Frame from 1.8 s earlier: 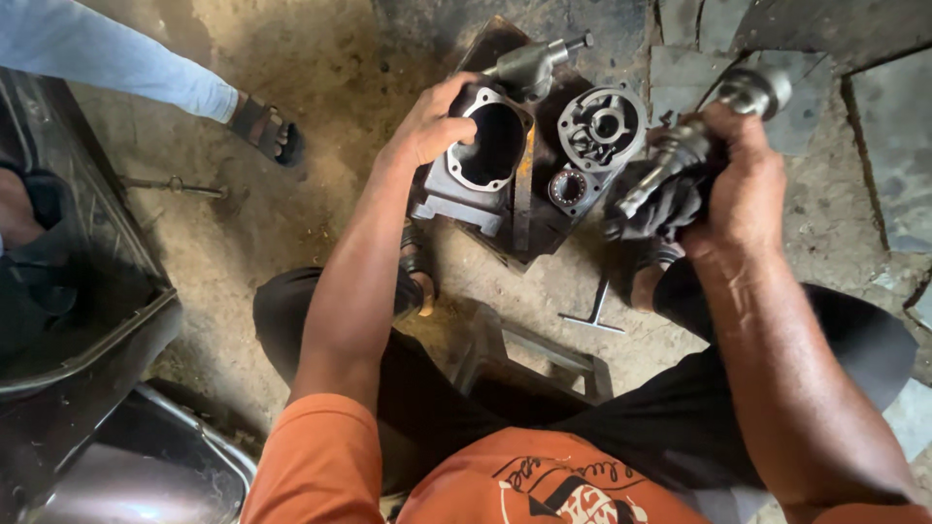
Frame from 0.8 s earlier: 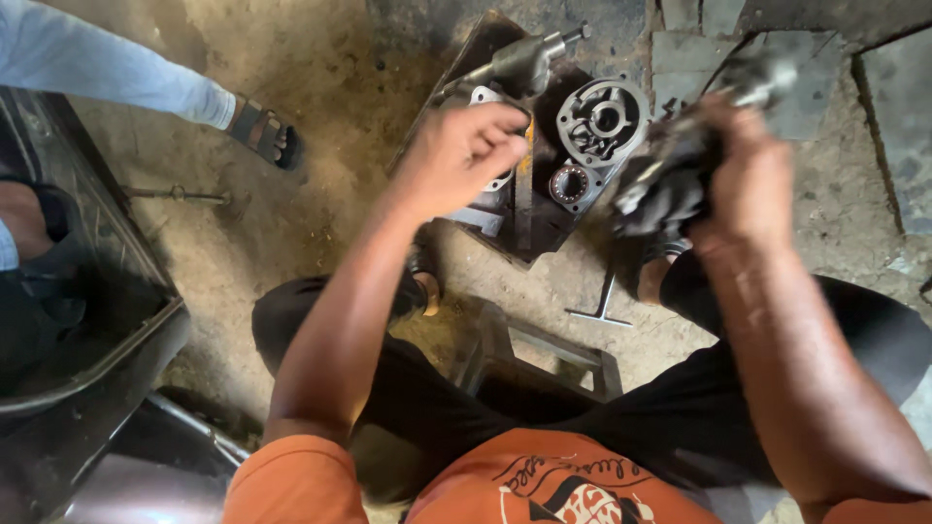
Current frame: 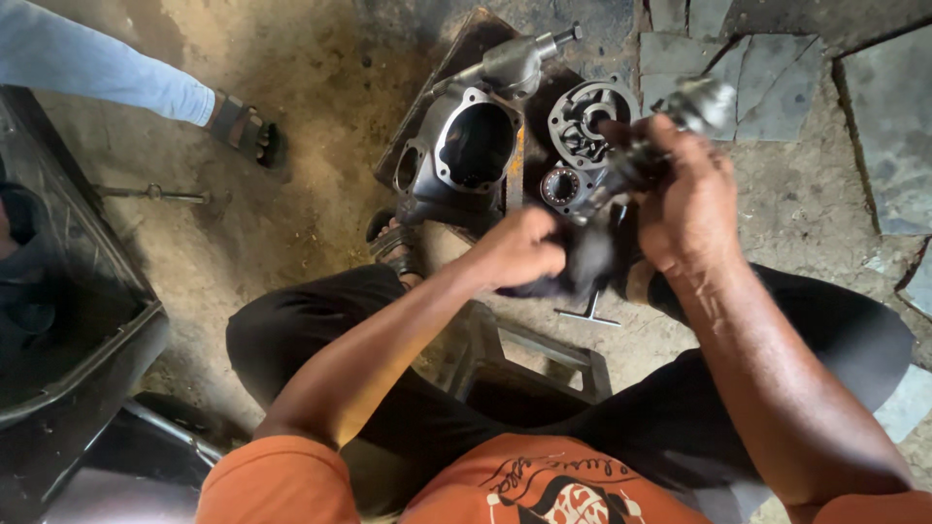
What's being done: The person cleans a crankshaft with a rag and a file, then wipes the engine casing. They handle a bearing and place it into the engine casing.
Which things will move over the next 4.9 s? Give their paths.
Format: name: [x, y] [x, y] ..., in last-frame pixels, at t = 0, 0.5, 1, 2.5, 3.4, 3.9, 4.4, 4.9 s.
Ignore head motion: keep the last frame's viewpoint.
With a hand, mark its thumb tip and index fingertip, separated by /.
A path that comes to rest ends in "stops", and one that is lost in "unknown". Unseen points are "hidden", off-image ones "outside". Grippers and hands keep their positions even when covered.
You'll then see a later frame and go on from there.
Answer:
steel worm-gear shaft: [652, 146] [633, 164] [533, 216] hidden [528, 198] stops
dark grey rag: [571, 259] [332, 132] [390, 193] [393, 177] [395, 171] [387, 172] [380, 182] [403, 73]
copper-coloured ball bearing ring: hidden hidden hidden hidden [577, 145] [566, 195] [556, 243] [546, 288]
left hand: [558, 265]/[565, 260] [337, 93]/[338, 56] [416, 164]/[415, 154] [415, 164]/[418, 144] [418, 147]/[422, 128] [407, 153]/[407, 131] [408, 151]/[405, 126] [403, 75]/[393, 25]
right hand: [659, 123]/[655, 124] [606, 170]/[615, 157] [515, 225]/[526, 214] [505, 211]/[495, 168] [575, 135]/[575, 113] [510, 193]/[497, 188] [514, 172]/[490, 164] [552, 298]/[526, 287]

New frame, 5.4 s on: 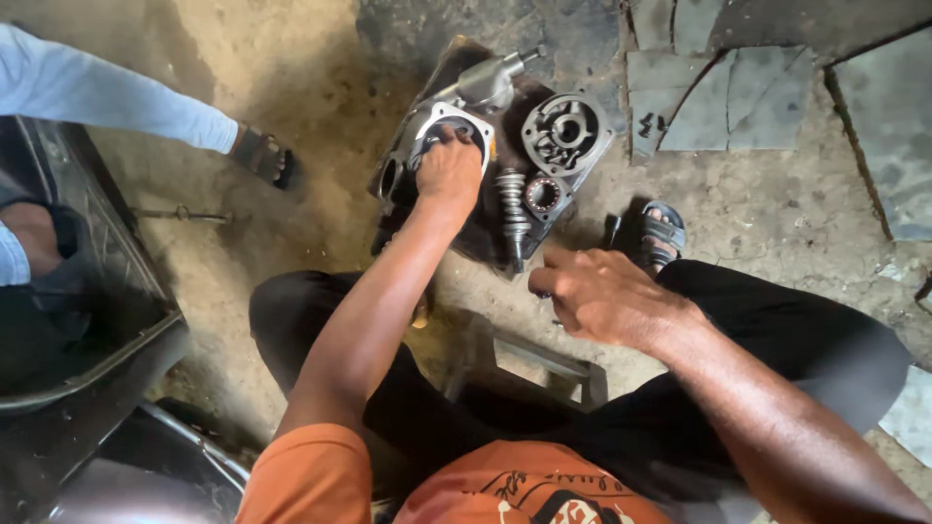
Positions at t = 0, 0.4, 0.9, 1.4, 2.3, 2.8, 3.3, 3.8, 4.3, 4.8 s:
dark grey rag: [444, 138] [426, 132] [392, 121] [340, 104] [442, 21] [468, 51] [440, 72] stops
copper-coloured ball bearing ring: hidden hidden hidden [550, 272] [544, 265] [563, 230] [545, 176] [524, 173] [531, 151] [530, 156]
left hand: [464, 153]/[456, 141] [455, 156]/[456, 149] [361, 105]/[388, 82] [311, 96]/[305, 68] [441, 21]/[447, 4] [477, 34]/[459, 45] [495, 167]/[503, 146] [504, 164]/[520, 152] [516, 145]/[533, 124] [520, 150]/[533, 123]
right hand: [567, 304]/[546, 291] [582, 305]/[560, 292] [583, 302]/[551, 281] [567, 286]/[550, 264] [559, 279]/[544, 255] [572, 242]/[559, 226] [559, 183]/[554, 168] [562, 173]/[542, 160] [569, 163]/[550, 148] [564, 165]/[548, 144]

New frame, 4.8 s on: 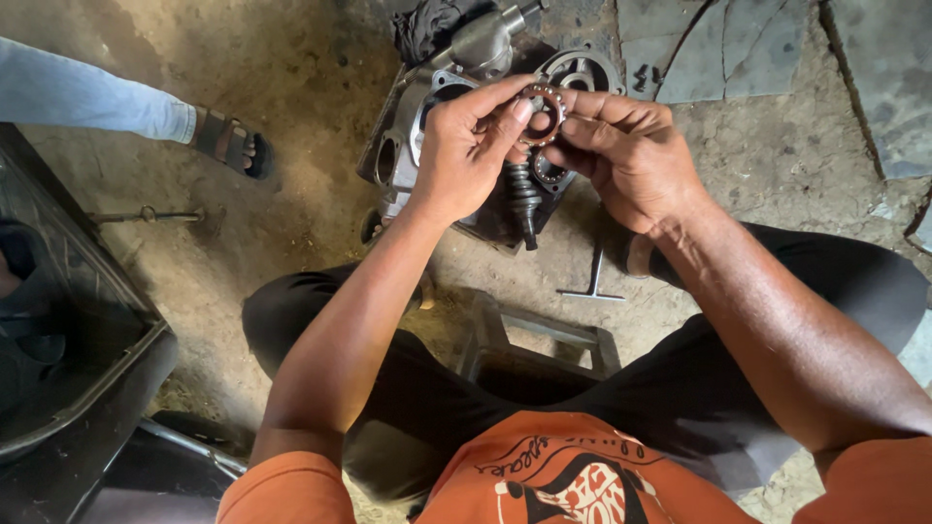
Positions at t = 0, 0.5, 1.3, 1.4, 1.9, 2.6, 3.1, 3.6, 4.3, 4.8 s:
copper-coloured ball bearing ring: [537, 115] [538, 121] [535, 126] [533, 131] [529, 138] [530, 133] [525, 132] [531, 135] [534, 138] [528, 142]
left hand: [527, 108]/[538, 78] [530, 114]/[540, 83] [528, 118]/[536, 86] [526, 119]/[537, 93] [522, 122]/[531, 104] [517, 121]/[527, 100] [518, 115]/[528, 97] [523, 116]/[535, 96] [524, 128]/[540, 101] [521, 121]/[534, 101]
right hand: [576, 121]/[557, 99] [571, 130]/[555, 107] [567, 142]/[546, 117] [567, 144]/[541, 123] [566, 136]/[542, 131] [565, 133]/[545, 134] [563, 138]/[543, 123] [561, 140]/[542, 123] [566, 147]/[538, 131] [562, 137]/[545, 137]

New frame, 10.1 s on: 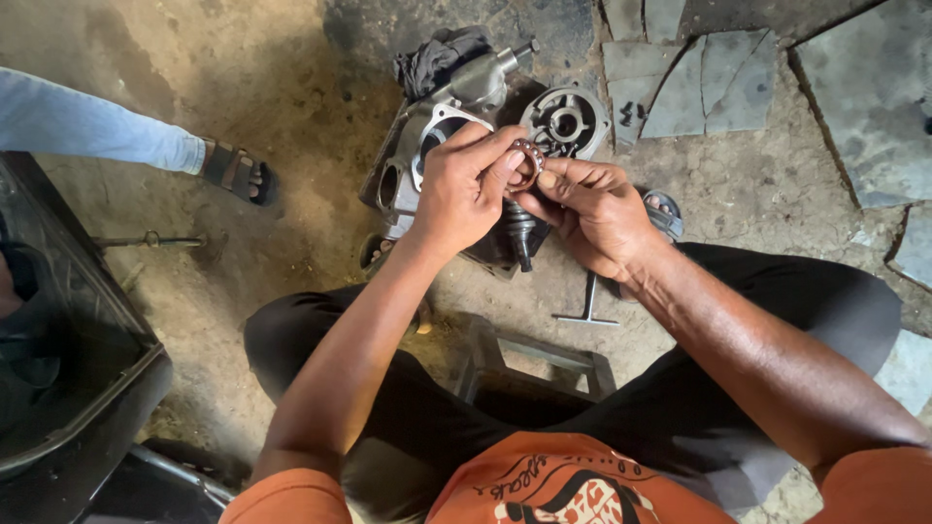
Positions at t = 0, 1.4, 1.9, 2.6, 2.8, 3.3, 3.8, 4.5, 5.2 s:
left hand: [515, 149]/[530, 131] [513, 154]/[527, 129] [516, 156]/[527, 135] [511, 156]/[528, 129] [512, 159]/[528, 130] [512, 159]/[528, 129] [513, 169]/[528, 131] [513, 162]/[528, 134] [520, 150]/[524, 132]

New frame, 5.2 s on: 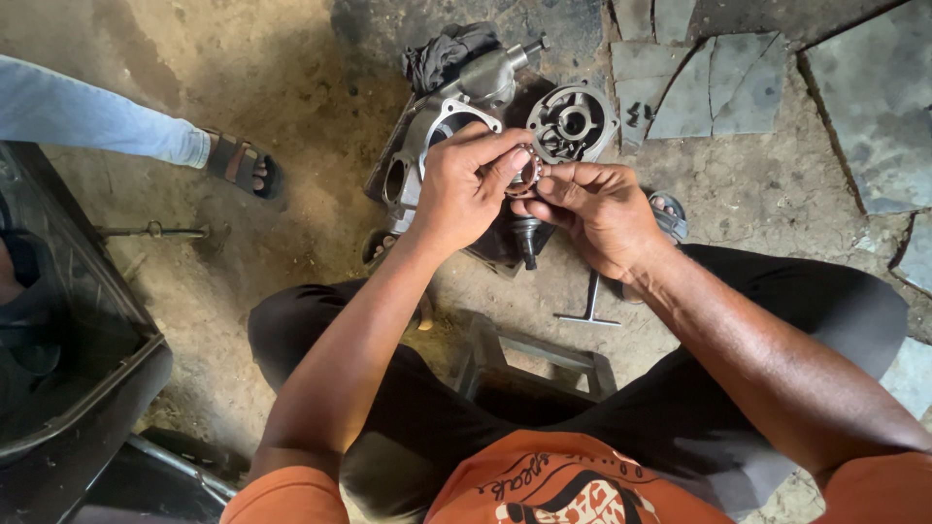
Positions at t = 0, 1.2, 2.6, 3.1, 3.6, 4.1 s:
left hand: [523, 151]/[528, 133] [532, 161]/[536, 145] [527, 163]/[531, 147] stops

